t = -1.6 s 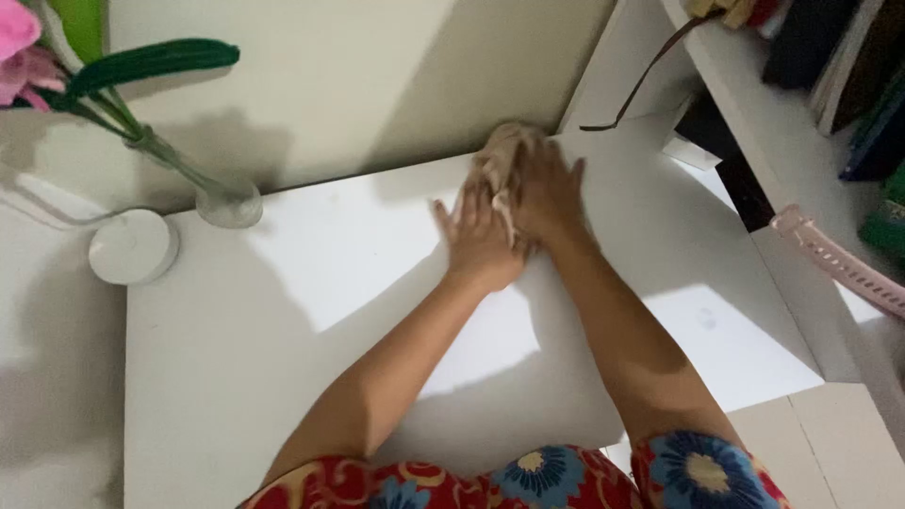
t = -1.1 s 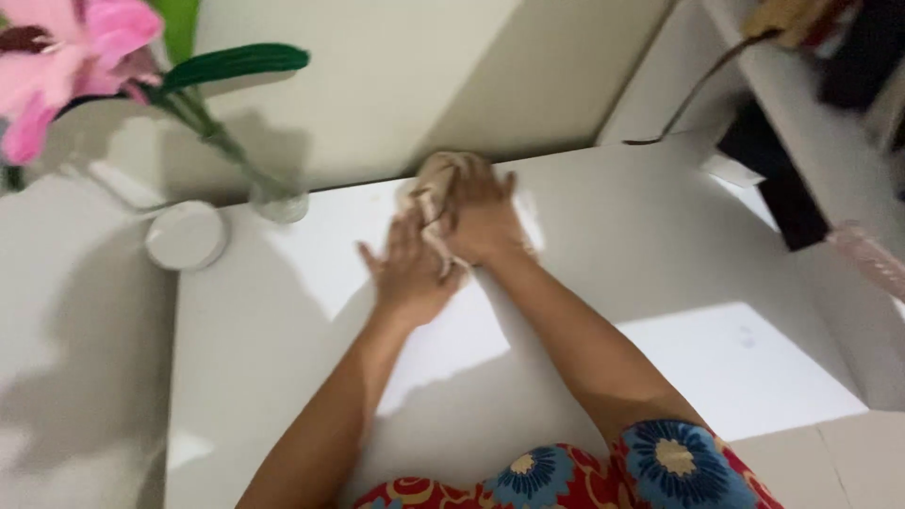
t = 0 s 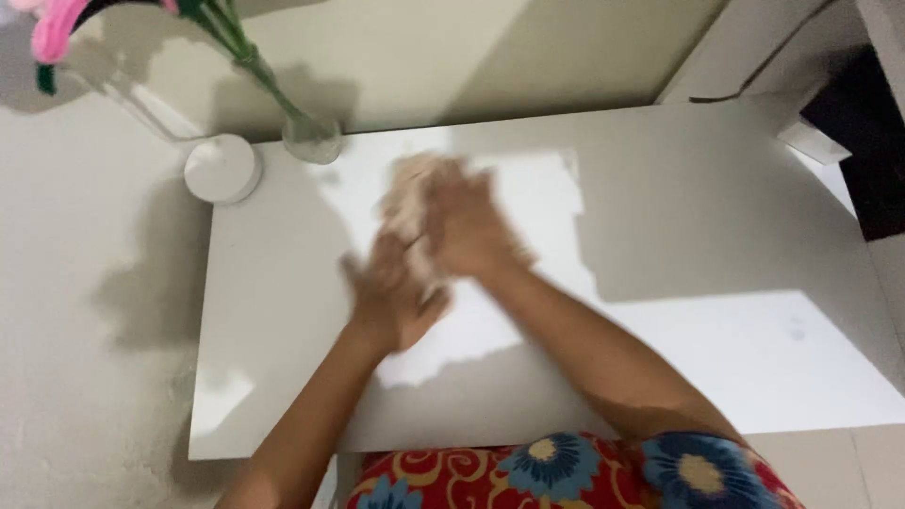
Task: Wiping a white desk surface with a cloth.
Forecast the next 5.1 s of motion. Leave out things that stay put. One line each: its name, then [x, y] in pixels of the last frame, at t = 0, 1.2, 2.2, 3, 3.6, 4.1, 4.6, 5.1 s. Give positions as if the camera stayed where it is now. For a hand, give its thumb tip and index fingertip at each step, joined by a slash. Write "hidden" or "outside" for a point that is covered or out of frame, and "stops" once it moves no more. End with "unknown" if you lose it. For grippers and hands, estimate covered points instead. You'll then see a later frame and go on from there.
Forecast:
beige cloth: [421, 219] [383, 376] [354, 214] [404, 171] [668, 203] [418, 198] [409, 213] [417, 251]
left hand: [450, 294]/[424, 249] [432, 461]/[406, 389] [408, 285]/[368, 214] [452, 240]/[398, 181] [659, 284]/[643, 198] [462, 264]/[421, 203] [445, 280]/[409, 199] [457, 327]/[427, 256]
right hand: [431, 239]/[432, 176] [378, 425]/[365, 329] [366, 232]/[365, 178] [411, 176]/[418, 133] [674, 200]/[715, 166] [431, 203]/[433, 157] [412, 208]/[411, 167] [431, 261]/[428, 217]

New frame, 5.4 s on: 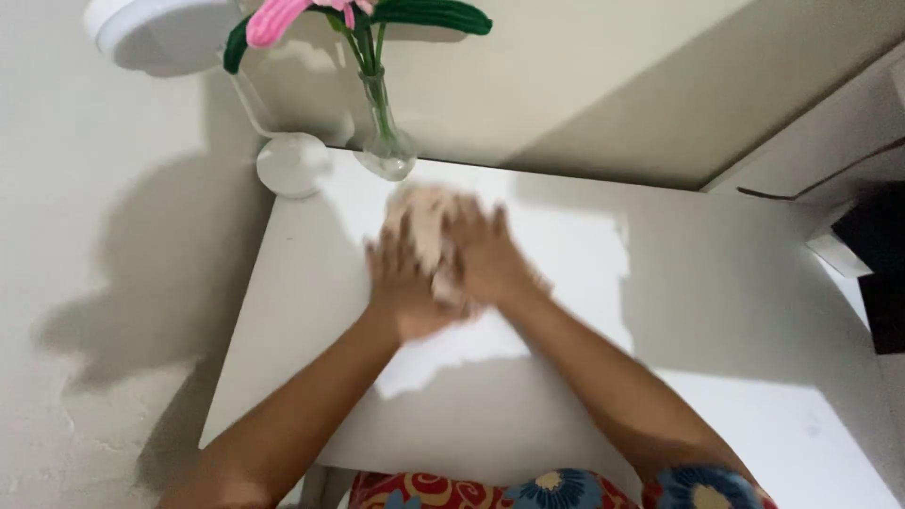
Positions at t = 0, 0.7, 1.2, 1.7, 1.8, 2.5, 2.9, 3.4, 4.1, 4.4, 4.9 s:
beige cloth: [436, 245] [487, 267] [690, 279] [707, 350] [776, 345] [481, 232] [604, 292] [487, 370] [545, 278] [494, 338] [595, 312]
left hand: [478, 300]/[444, 231] [498, 346]/[467, 268] [673, 332]/[664, 262] [712, 438]/[725, 330] [757, 427]/[765, 317] [510, 316]/[472, 240] [601, 379]/[582, 283] [492, 438]/[473, 354] [513, 302]/[507, 248] [506, 369]/[508, 314] [642, 392]/[640, 332]
right hand: [447, 268]/[447, 222] [501, 275]/[501, 227] [702, 274]/[748, 251] [687, 370]/[715, 317] [755, 366]/[799, 319] [486, 246]/[500, 197] [608, 291]/[614, 253] [505, 372]/[508, 346] [575, 295]/[572, 268] [516, 374]/[516, 321] [612, 319]/[613, 286]

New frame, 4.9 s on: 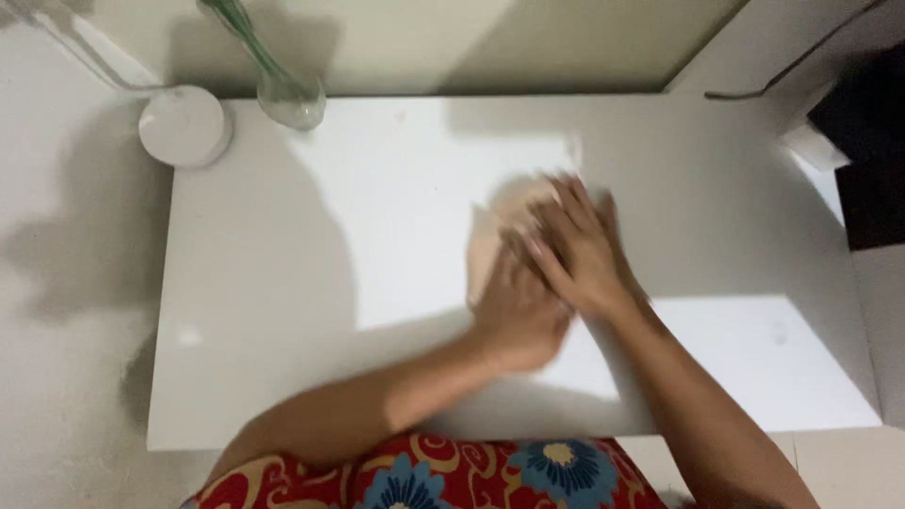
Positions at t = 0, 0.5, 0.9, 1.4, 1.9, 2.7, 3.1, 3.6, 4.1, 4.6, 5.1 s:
beige cloth: [520, 238] [413, 274] [696, 291] [774, 215] [494, 139] [339, 205] [333, 252] [342, 228] [209, 399] [484, 158] [668, 168]
left hand: [575, 310]/[569, 249] [452, 337]/[444, 287] [698, 355]/[726, 309] [763, 237]/[793, 193] [491, 159]/[493, 109] [361, 248]/[336, 195] [380, 302]/[346, 245] [377, 276]/[360, 223] [224, 428]/[190, 409] [490, 175]/[497, 146] [674, 177]/[686, 139]
right hand: [534, 242]/[539, 206] [430, 309]/[417, 253] [694, 328]/[706, 299] [778, 215]/[805, 199] [496, 140]/[525, 92] [349, 207]/[340, 158] [347, 243]/[327, 197] [356, 215]/[338, 164] [236, 445]/[189, 419] [506, 181]/[497, 142] [683, 172]/[715, 136]

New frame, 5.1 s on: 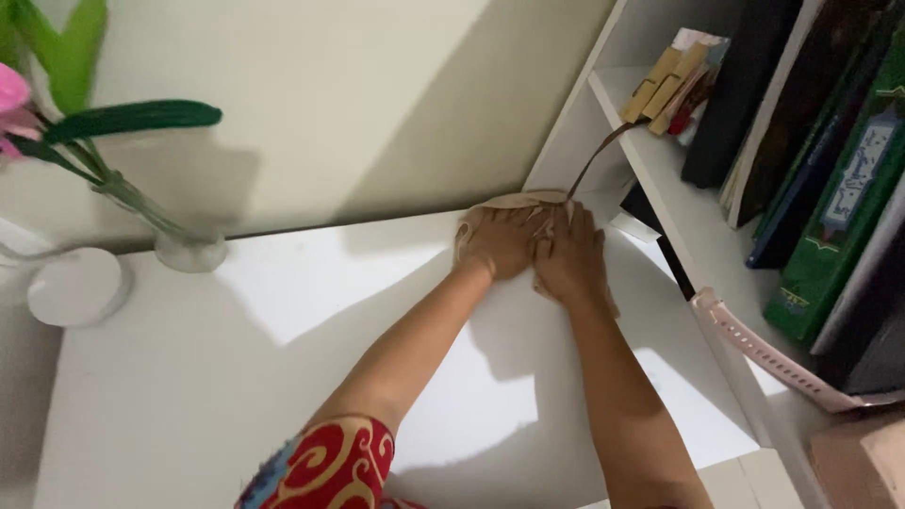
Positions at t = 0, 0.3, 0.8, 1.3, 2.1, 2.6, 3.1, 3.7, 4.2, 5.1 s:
beige cloth: [534, 233] [389, 246] [406, 245] [382, 263] [435, 342] [294, 278] [322, 272] [336, 266] [303, 255] [365, 246]
left hand: [539, 240]/[544, 209] [398, 252]/[387, 221] [429, 264]/[417, 225] [383, 268]/[372, 234] [445, 389]/[458, 342] [313, 302]/[303, 263] [328, 283]/[321, 243] [342, 267]/[328, 222] [304, 260]/[282, 221] [354, 266]/[346, 222]
right hand: [546, 235]/[564, 204] [392, 259]/[392, 218] [420, 256]/[422, 219] [379, 275]/[388, 229] [456, 365]/[458, 308] [313, 285]/[308, 238] [336, 290]/[335, 244] [354, 290]/[354, 247] [317, 250]/[312, 207] [355, 253]/[373, 203]

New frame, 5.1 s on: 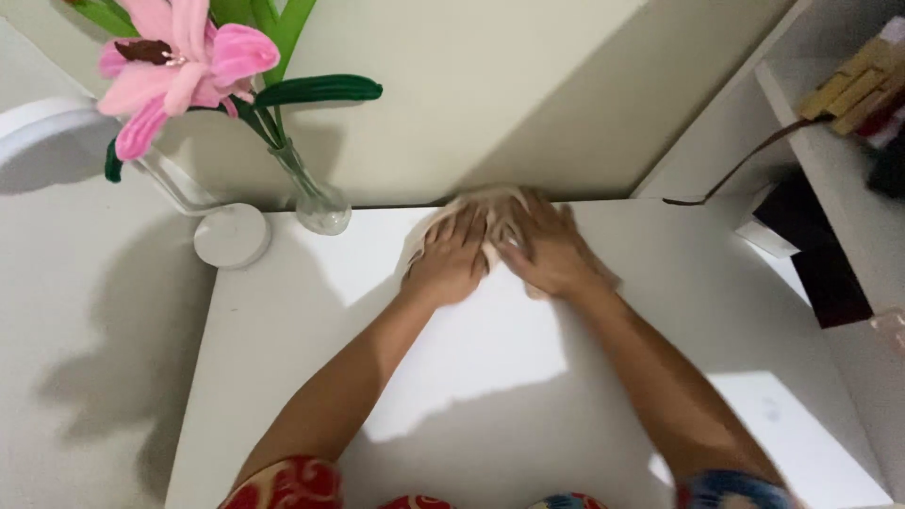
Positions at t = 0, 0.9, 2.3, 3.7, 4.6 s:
beige cloth: [498, 236] [475, 279] [437, 232] [380, 260] [336, 320]
left hand: [483, 254]/[480, 211] [444, 298]/[446, 256] [441, 245]/[428, 206] [393, 280]/[377, 245] [362, 352]/[342, 304]
right hand: [494, 242]/[512, 196] [492, 298]/[509, 250] [435, 242]/[447, 200] [376, 262]/[386, 219] [338, 326]/[336, 278]

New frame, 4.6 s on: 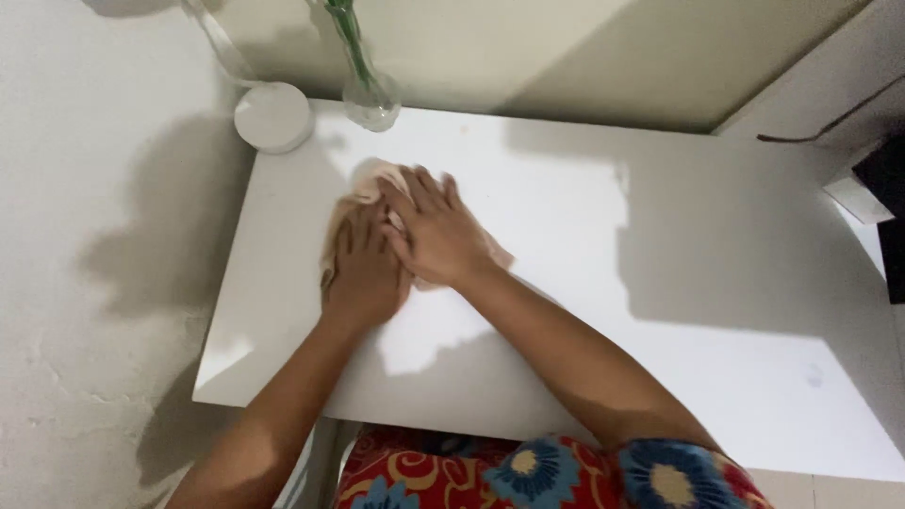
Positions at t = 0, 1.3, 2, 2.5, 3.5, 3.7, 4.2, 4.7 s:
beige cloth: [389, 223] [586, 212] [552, 246] [462, 225] [487, 198] [490, 166] [498, 157] [785, 223]
left hand: [412, 259]/[395, 209] [614, 268]/[599, 197] [566, 300]/[557, 258] [492, 264]/[468, 207] [513, 244]/[498, 188] [516, 208]/[498, 153] [519, 197]/[503, 146] [799, 249]/[819, 202]
right hand: [391, 229]/[392, 180] [590, 213]/[594, 184] [554, 250]/[555, 212] [468, 226]/[453, 194] [487, 191]/[490, 157] [486, 155]/[491, 123] [500, 152]/[507, 118] [808, 215]/[814, 198]

